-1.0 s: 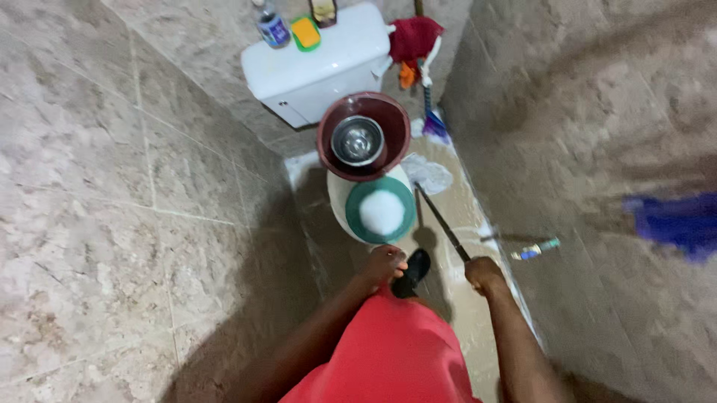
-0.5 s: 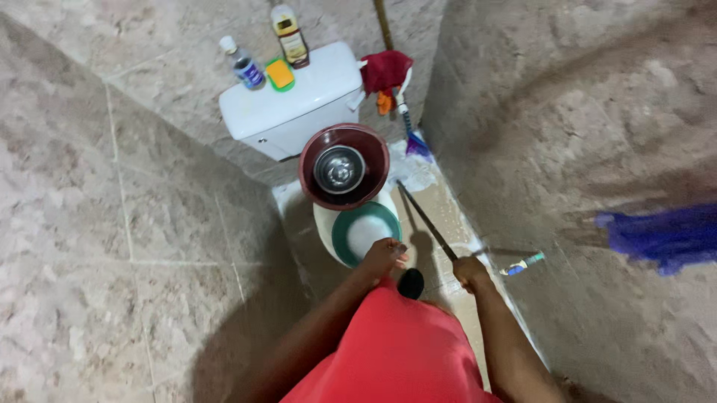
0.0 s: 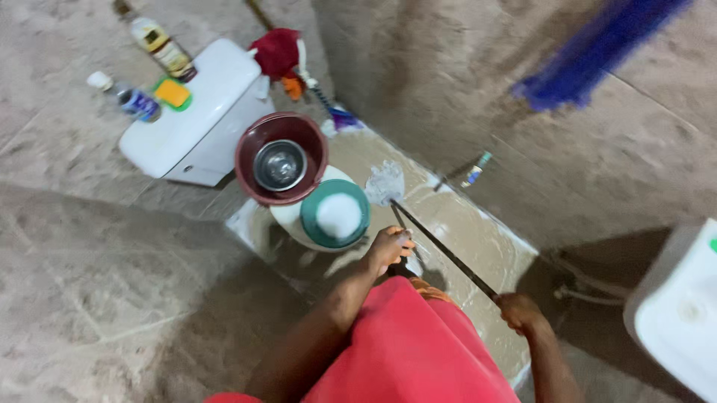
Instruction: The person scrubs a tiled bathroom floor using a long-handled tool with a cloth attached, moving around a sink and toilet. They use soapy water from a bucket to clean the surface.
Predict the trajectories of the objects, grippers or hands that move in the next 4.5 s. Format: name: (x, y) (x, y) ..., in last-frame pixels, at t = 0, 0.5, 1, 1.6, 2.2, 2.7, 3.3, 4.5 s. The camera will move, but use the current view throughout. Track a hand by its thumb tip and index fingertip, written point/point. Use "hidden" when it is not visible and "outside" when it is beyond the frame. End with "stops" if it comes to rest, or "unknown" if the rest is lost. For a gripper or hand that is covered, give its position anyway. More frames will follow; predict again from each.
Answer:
long-handled mop with white cloth: (443, 247) (472, 277) (462, 238) (567, 314) (486, 208) (406, 155) (441, 198) (485, 289)
left hand: (408, 231)/(409, 234) (411, 274)/(413, 277) (447, 286)/(447, 287) (533, 272)/(529, 274) (459, 224)/(460, 221) (383, 201)/(387, 202) (434, 183)/(433, 187) (510, 307)/(512, 294)
right hand: (501, 301)/(494, 300) (514, 331)/(525, 343) (493, 290)/(496, 291) (633, 384)/(630, 395) (531, 257)/(534, 257) (433, 193)/(441, 198) (481, 244)/(481, 247) (527, 318)/(523, 306)

